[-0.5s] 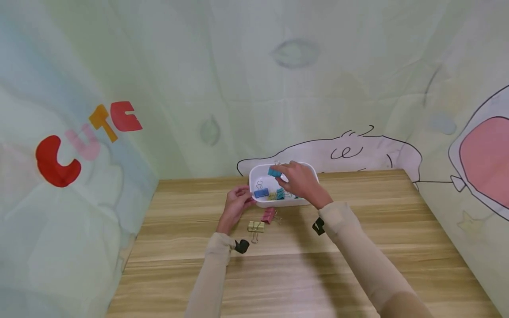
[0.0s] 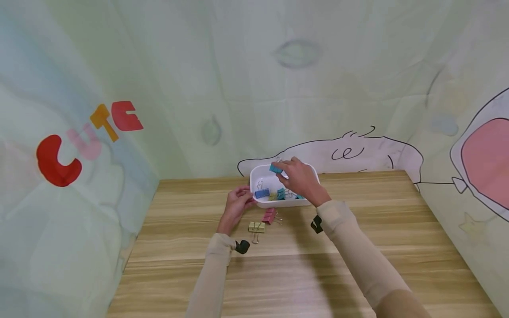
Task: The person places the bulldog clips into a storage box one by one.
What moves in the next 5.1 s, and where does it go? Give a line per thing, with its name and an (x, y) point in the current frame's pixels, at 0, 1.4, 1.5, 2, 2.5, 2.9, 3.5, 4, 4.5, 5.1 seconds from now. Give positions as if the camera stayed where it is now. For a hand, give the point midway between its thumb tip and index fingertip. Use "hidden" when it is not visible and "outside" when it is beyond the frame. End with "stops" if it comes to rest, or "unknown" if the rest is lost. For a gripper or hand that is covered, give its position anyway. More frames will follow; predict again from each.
teal bulldog clip: (276, 169) (284, 181) stops
large yellow bulldog clip: (257, 228) (257, 228) (257, 228) (256, 228) (255, 229) (254, 231) (255, 233) (255, 231) (257, 210) (268, 181)
right hand: (264, 171) (250, 216) (250, 220) (246, 228) (246, 229) (246, 230) (247, 233) (248, 230) (250, 213) (261, 183)

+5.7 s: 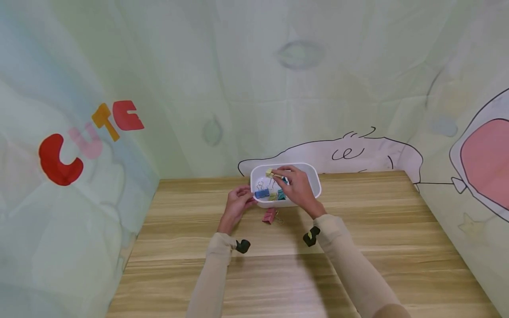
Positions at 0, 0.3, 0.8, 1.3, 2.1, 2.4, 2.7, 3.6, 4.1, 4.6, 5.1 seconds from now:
large yellow bulldog clip: (271, 174) (274, 175) (276, 187) stops
pink bulldog clip: (270, 216) (270, 216) (270, 216) (270, 216) (270, 216) (270, 216) (269, 217) (269, 217) (269, 218) (267, 212) (272, 188)
right hand: (263, 175) (264, 172) (265, 169) (262, 182) (260, 218) (261, 218) (261, 216) (259, 217) (260, 218) (258, 212) (262, 189)

